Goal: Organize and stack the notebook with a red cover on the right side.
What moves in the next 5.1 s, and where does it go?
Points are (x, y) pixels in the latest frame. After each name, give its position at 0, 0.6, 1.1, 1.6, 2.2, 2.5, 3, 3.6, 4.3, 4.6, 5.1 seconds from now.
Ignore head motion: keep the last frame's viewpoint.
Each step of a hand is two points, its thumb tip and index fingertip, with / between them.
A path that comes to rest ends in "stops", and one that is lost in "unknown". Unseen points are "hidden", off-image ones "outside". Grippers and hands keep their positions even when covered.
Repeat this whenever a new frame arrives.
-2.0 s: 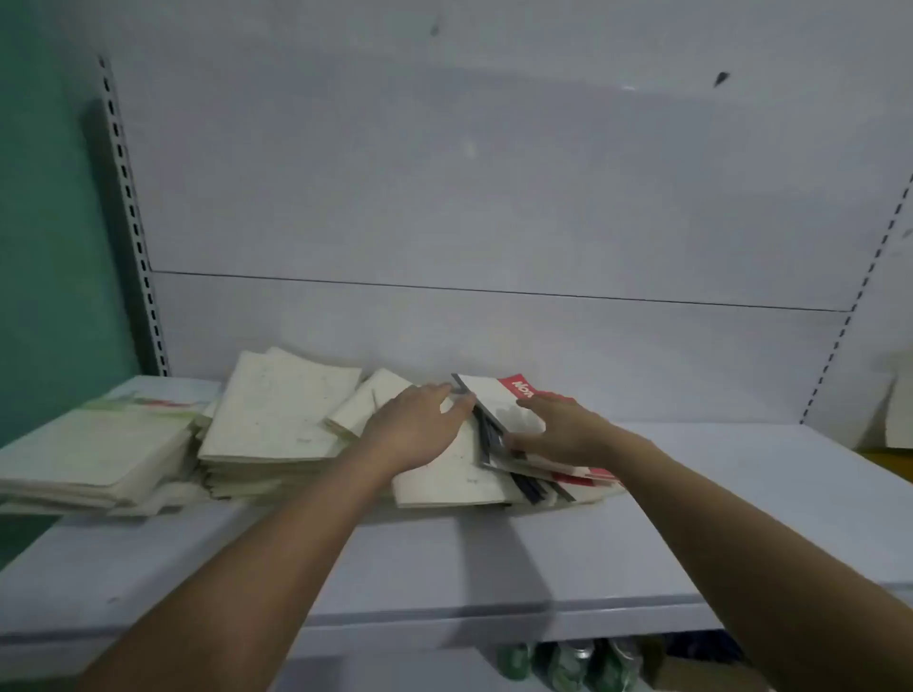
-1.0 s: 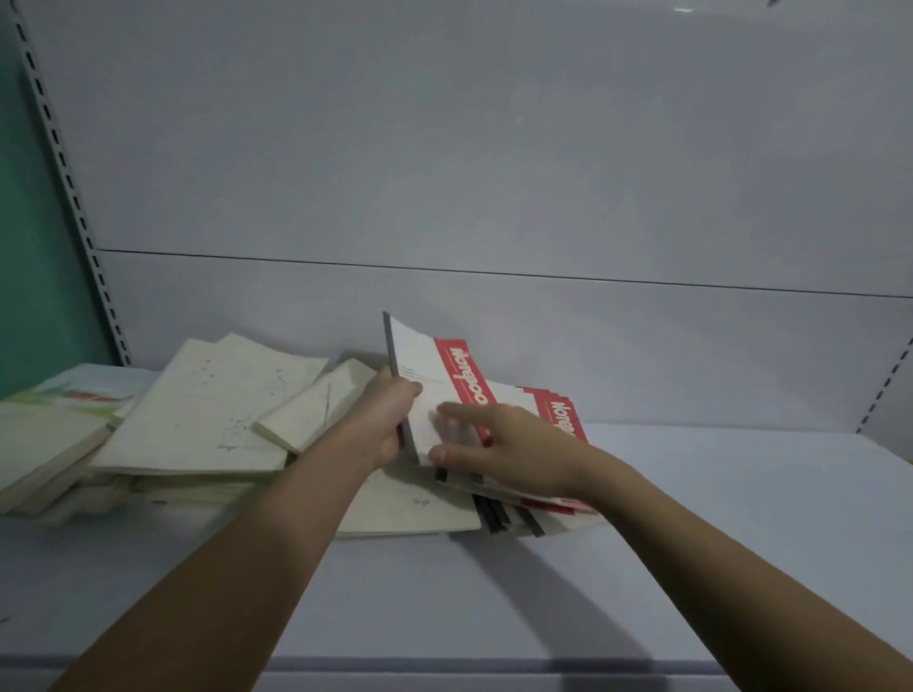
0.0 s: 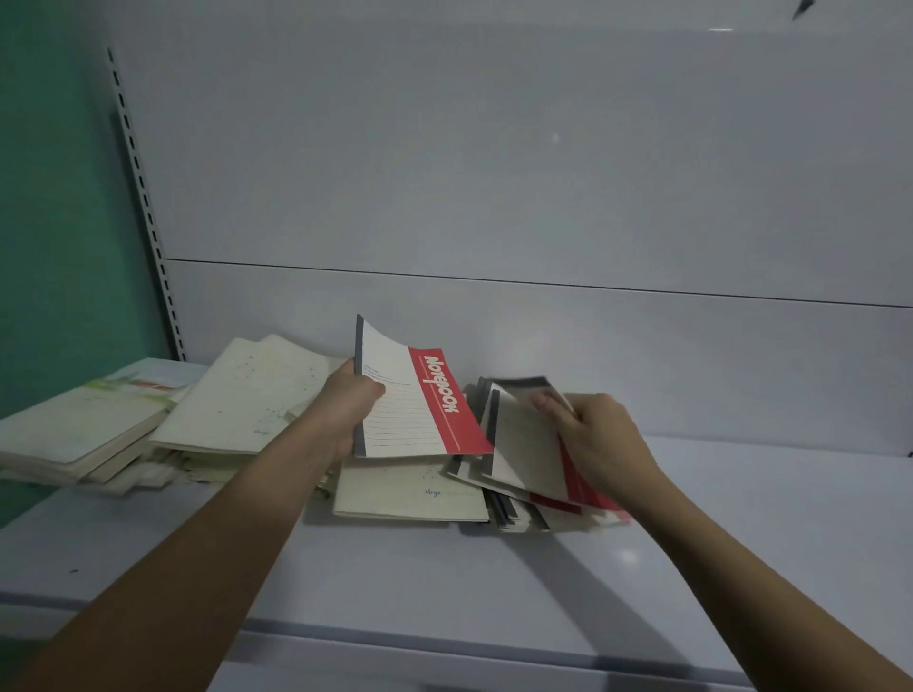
red-and-white notebook: (414, 399) (342, 338) (359, 346) (384, 360) (710, 412) (884, 466) (891, 463) hidden hidden hidden hidden
red-and-white notebook: (535, 428) (414, 391) (428, 407) hidden hidden hidden hidden hidden hidden hidden hidden
red-and-white notebook: hidden (542, 416) (526, 397) (447, 413) (799, 487) outside outside (902, 499) (897, 497) (894, 486) (894, 486)
left hand: (381, 393)/(396, 369) (372, 378)/(372, 356) (385, 391)/(390, 372) (423, 401)/(422, 381) (762, 467)/(717, 441) outside/(896, 495) outside outside/(892, 494) outside/(897, 497) outside/(857, 472) (576, 439)/(535, 428)
right hand: (532, 389)/(564, 442) (451, 441)/(461, 394) (540, 369)/(531, 427) (460, 411)/(474, 379) (911, 516)/(890, 488) outside outside outside outside outside (659, 474)/(636, 442)

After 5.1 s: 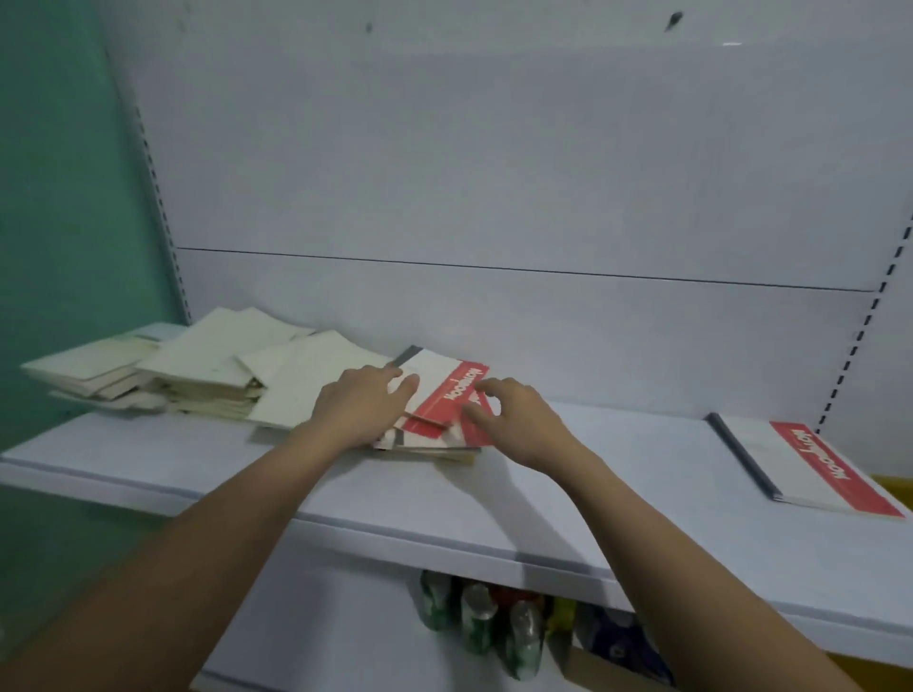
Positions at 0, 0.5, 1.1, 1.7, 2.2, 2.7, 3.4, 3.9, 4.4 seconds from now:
red-and-white notebook: (439, 385) (439, 385) (390, 365) (343, 365) (366, 373) (300, 334) (309, 345) (352, 349) (566, 415)
red-and-white notebook: hidden hidden (446, 382) (446, 382) (422, 362) (364, 374) (345, 377) (375, 353) (576, 418)
red-and-white notebook: hidden hidden hidden hidden hidden (389, 371) (313, 366) (394, 393) (660, 483)
left hand: (413, 373)/(403, 371) (358, 366)/(360, 367) (373, 338)/(388, 353) (297, 353)/(310, 318) (317, 342)/(327, 333) (294, 355)/(297, 330) (285, 352)/(295, 345) (351, 383)/(354, 372) (617, 493)/(611, 454)
right hand: (466, 399)/(473, 382) (374, 407)/(405, 390) (352, 373)/(354, 373) (364, 406)/(399, 379) (369, 331)/(361, 361) (358, 373)/(386, 354) (273, 388)/(286, 373) (385, 403)/(419, 383) (711, 514)/(736, 481)

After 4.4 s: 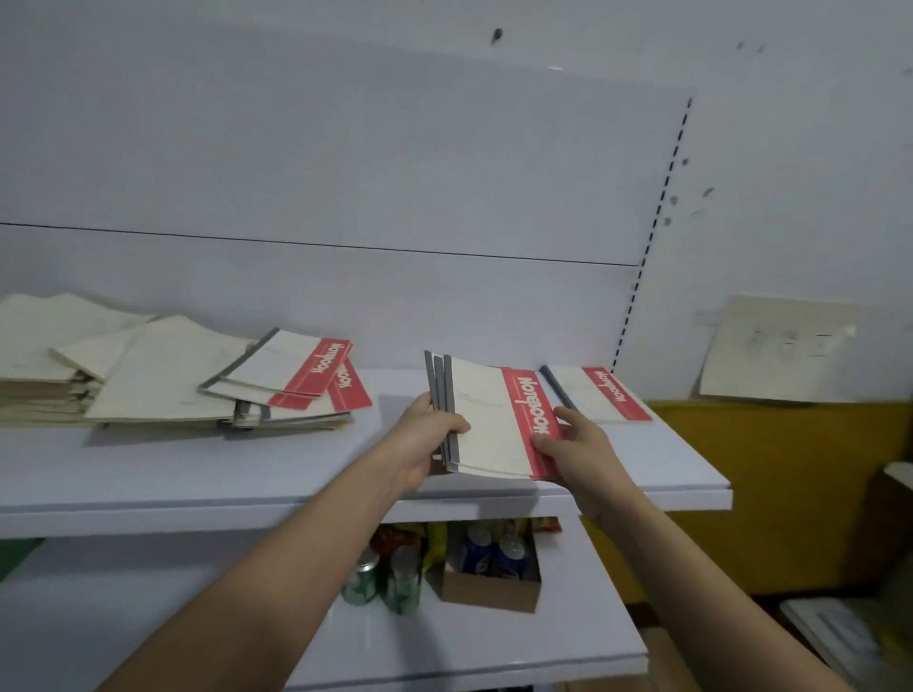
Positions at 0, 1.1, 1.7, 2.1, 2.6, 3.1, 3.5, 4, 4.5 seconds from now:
red-and-white notebook: (502, 419) (589, 398) (587, 397) (598, 392) stops
red-and-white notebook: (290, 364) (290, 364) (290, 364) (290, 364) (290, 364) (289, 356) (249, 350) (208, 343) (220, 344)
red-and-white notebook: hidden hidden hidden hidden hidden hidden (254, 338) (254, 338) (255, 313)
left hand: (466, 428)/(462, 400) (587, 400)/(572, 393) (595, 400)/(581, 391) (491, 357)/(473, 356) (238, 352)/(227, 351) (215, 341)/(222, 355) (221, 335)/(243, 344) (159, 341)/(173, 311) (165, 339)/(177, 314)
right hand: (531, 432)/(549, 408) (621, 390)/(624, 384) (628, 391)/(631, 380) (564, 373)/(551, 360) (261, 371)/(281, 346) (245, 378)/(273, 393) (195, 359)/(211, 382) (247, 382)/(275, 378) (284, 307)/(290, 354)

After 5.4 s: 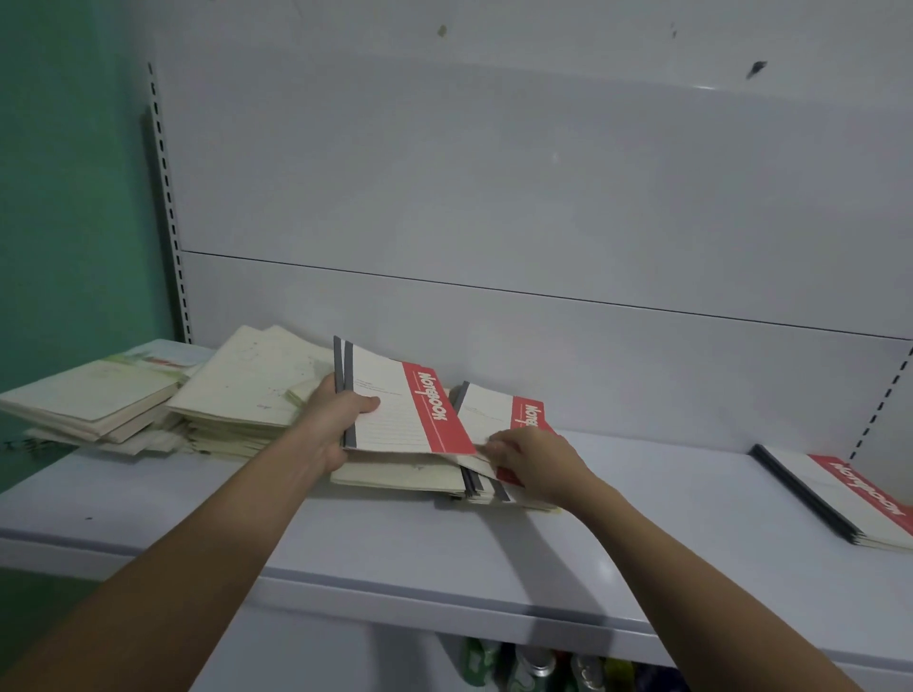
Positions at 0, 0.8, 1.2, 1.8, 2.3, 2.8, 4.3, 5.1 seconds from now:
red-and-white notebook: (341, 364) (531, 376) (720, 434) hidden hidden hidden hidden hidden
red-and-white notebook: (405, 404) (566, 382) (771, 439) hidden hidden hidden hidden hidden
red-and-white notebook: (499, 419) (602, 418) (790, 476) (842, 500) (834, 488) stops
red-and-white notebook: hidden (483, 431) (483, 431) (483, 431) (483, 431) (500, 421) (491, 419) (452, 393)
stack of cream notebooks: (395, 471) (395, 471) (395, 471) (395, 471) (395, 471) (397, 408) (403, 406) (381, 446)
left hand: (377, 406)/(372, 379) (576, 416)/(571, 399) (797, 485)/(797, 470) (813, 477)/(790, 448) (572, 461)/(505, 406) (466, 493)/(462, 410) (423, 446)/(395, 376) (436, 396)/(441, 384)
right hand: (496, 445)/(506, 465) (661, 422)/(646, 421) (871, 495)/(882, 476) (894, 480)/(909, 462) (602, 520)/(584, 422) (466, 504)/(484, 429) (492, 425)/(517, 404) (476, 434)/(479, 387)

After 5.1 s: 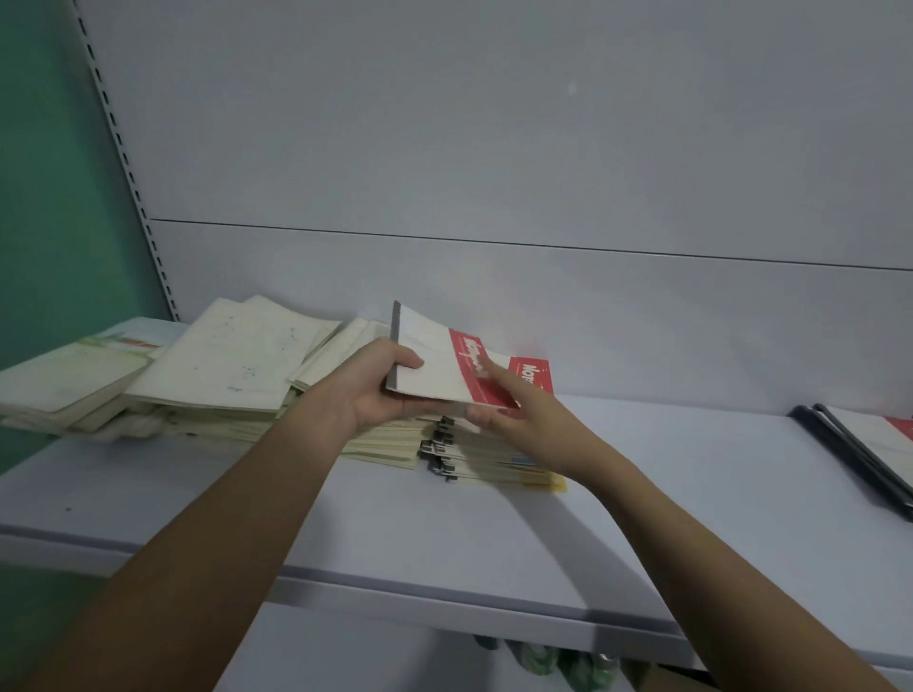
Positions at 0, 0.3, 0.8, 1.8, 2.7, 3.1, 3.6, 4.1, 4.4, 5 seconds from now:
red-and-white notebook: (445, 364) (388, 352) (368, 333) (380, 345) hidden hidden hidden hidden hidden hidden
red-and-white notebook: (524, 377) (494, 392) (416, 375) (392, 351) hidden hidden hidden hidden hidden hidden
red-and-white notebook: hidden hidden (506, 386) (451, 383) (910, 453) outside (904, 463) outside stops
red-and-white notebook: hidden hidden hidden (516, 395) (516, 395) (516, 395) (516, 395) (516, 395) (516, 395) (505, 376)
left hand: (421, 371)/(430, 356) (360, 368)/(365, 333) (403, 355)/(412, 361) (445, 388)/(434, 363) outside/(910, 452) outside outside/(907, 463) (703, 418)/(670, 394) (485, 383)/(462, 372) (463, 351)/(450, 400)
right hand: (463, 415)/(470, 359) (477, 442)/(494, 432) (432, 418)/(417, 388) (438, 454)/(428, 416) outside outside outside (783, 440)/(763, 413) (526, 421)/(534, 383) (521, 399)/(505, 415)

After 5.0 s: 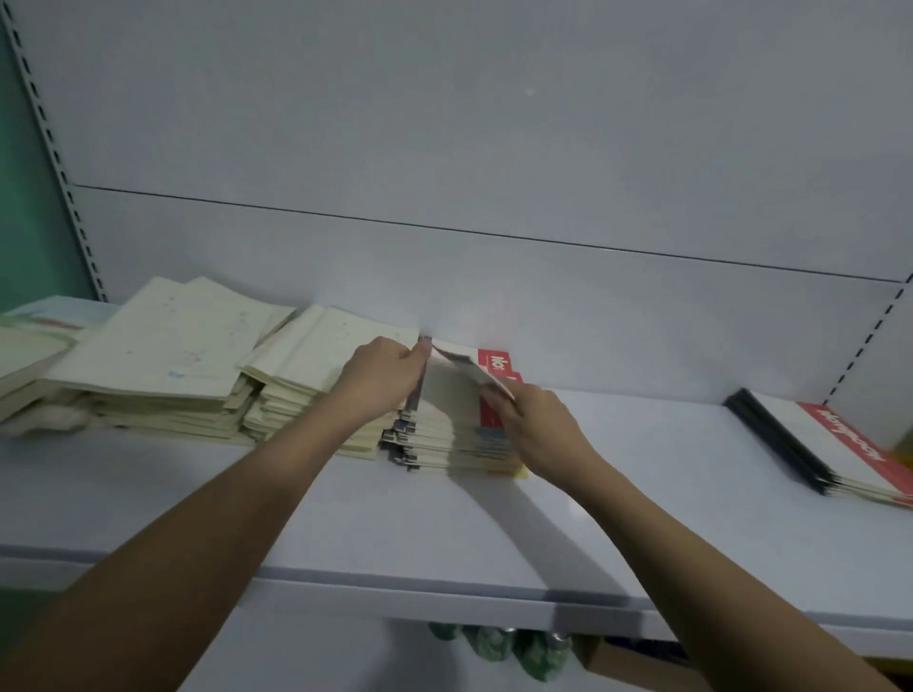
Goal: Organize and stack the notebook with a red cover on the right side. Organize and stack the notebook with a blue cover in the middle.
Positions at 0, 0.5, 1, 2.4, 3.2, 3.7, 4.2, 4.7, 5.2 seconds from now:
red-and-white notebook: (468, 365) (389, 330) (379, 354) hidden hidden hidden hidden hidden hidden
red-and-white notebook: (464, 399) (464, 399) (477, 364) (841, 431) (827, 440) (827, 440) (819, 436) stops
blue-and-white notebook: hidden hidden (466, 391) (466, 391) (466, 391) (466, 391) (466, 391) (466, 391) (469, 369)
left hand: (428, 337)/(413, 387) (355, 328)/(357, 307) (343, 345)/(349, 321) (840, 451)/(826, 428) (848, 487)/(838, 437) (864, 484)/(826, 431) (616, 392)/(588, 376) (409, 386)/(392, 376) (436, 348)/(437, 386)
right hand: (486, 386)/(470, 402) (428, 416)/(462, 366) (501, 364)/(500, 412) (903, 445)/(896, 422) (906, 458)/(900, 438) outside (669, 427)/(646, 416) (415, 436)/(445, 403) (481, 392)/(463, 389)

